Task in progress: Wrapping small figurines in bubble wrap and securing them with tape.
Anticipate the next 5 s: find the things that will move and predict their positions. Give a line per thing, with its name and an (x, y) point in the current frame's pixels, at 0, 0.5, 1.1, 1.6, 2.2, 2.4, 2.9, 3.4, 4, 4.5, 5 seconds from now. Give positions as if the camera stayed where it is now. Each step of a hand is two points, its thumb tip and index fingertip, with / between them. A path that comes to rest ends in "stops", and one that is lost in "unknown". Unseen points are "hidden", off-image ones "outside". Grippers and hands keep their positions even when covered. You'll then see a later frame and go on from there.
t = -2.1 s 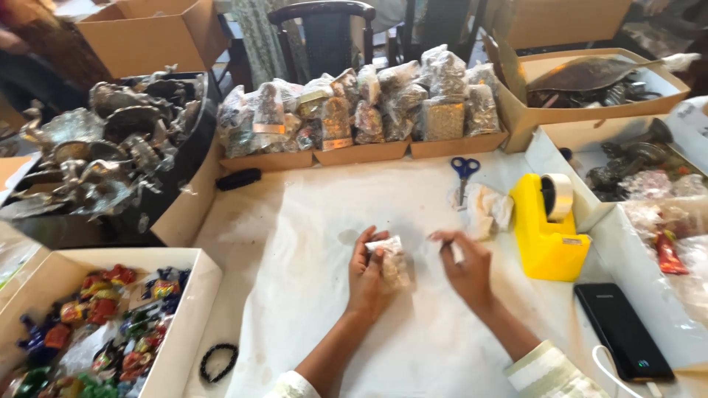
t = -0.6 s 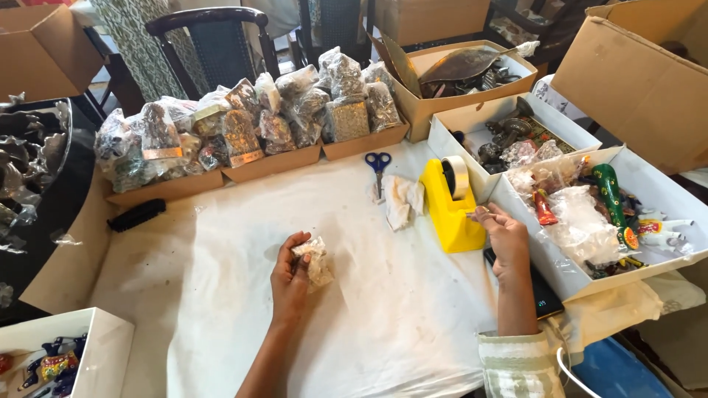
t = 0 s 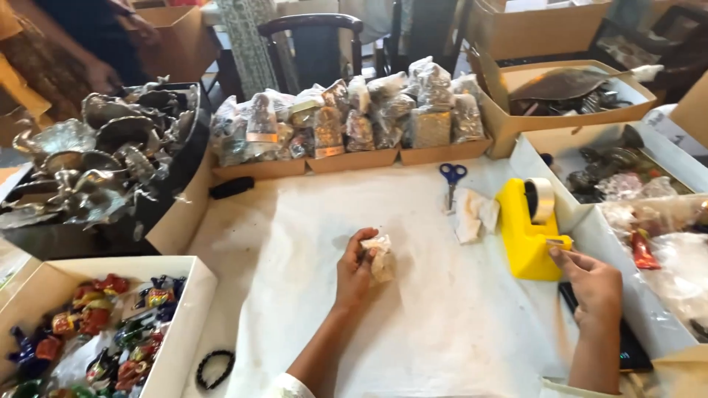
small bubble-wrapped figurine: (379, 258) (377, 256) (380, 256) (378, 245) (376, 249) (379, 246) (380, 247) (380, 248) (369, 246) (375, 253) (378, 249)
left hand: (373, 250)/(372, 231) (371, 248)/(370, 228) (373, 248)/(370, 232) (373, 247)/(372, 229) (372, 251)/(373, 233) (372, 247)/(373, 233) (373, 249)/(375, 234) (375, 251)/(380, 236) (360, 241)/(361, 231) (351, 238)/(359, 231) (360, 265)/(368, 239)
right hand: (554, 251)/(557, 251) (549, 249)/(564, 251) (548, 245)/(553, 242) (403, 239)/(401, 228) (377, 258)/(392, 237) (373, 265)/(387, 234) (388, 259)/(403, 217) (386, 257)/(398, 232) (378, 254)/(397, 232) (387, 266)/(383, 242) (391, 257)/(393, 251)

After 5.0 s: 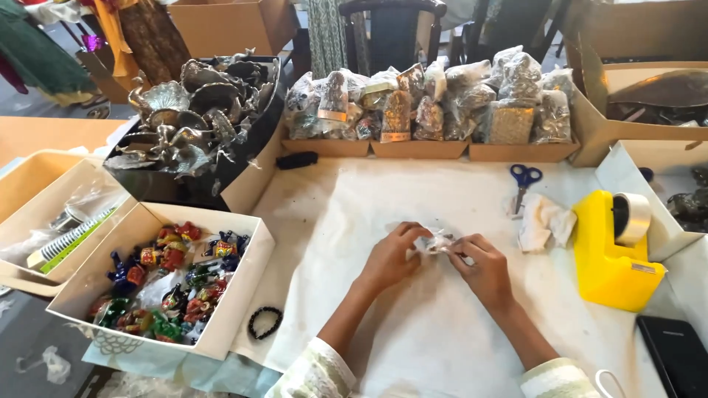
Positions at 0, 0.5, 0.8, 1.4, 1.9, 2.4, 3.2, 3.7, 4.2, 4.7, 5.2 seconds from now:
left hand: (415, 255)/(427, 230) (421, 262)/(438, 263) (425, 259)/(442, 256) (433, 270)/(436, 261) (440, 283)/(447, 257) (435, 268)/(442, 247) (435, 266)/(439, 254) (440, 267)/(445, 261) (425, 271)/(426, 262) (323, 194)/(325, 193) (158, 81)/(168, 71)
right hand: (449, 253)/(452, 247) (458, 264)/(448, 259) (455, 261)/(451, 251) (456, 275)/(453, 265) (452, 280)/(453, 269) (448, 274)/(445, 266) (445, 270)/(442, 250) (454, 265)/(449, 255) (444, 262)/(443, 259) (449, 260)/(448, 256) (448, 258)/(448, 256)

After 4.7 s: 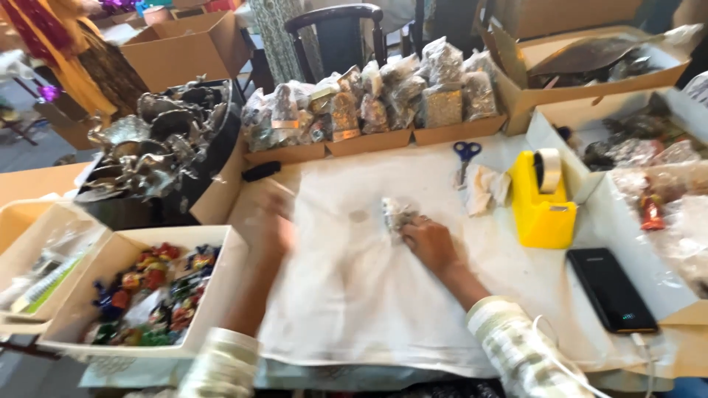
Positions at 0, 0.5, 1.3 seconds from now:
left hand: (281, 196)/(284, 195) (97, 109)/(106, 100) (308, 189)/(315, 181)

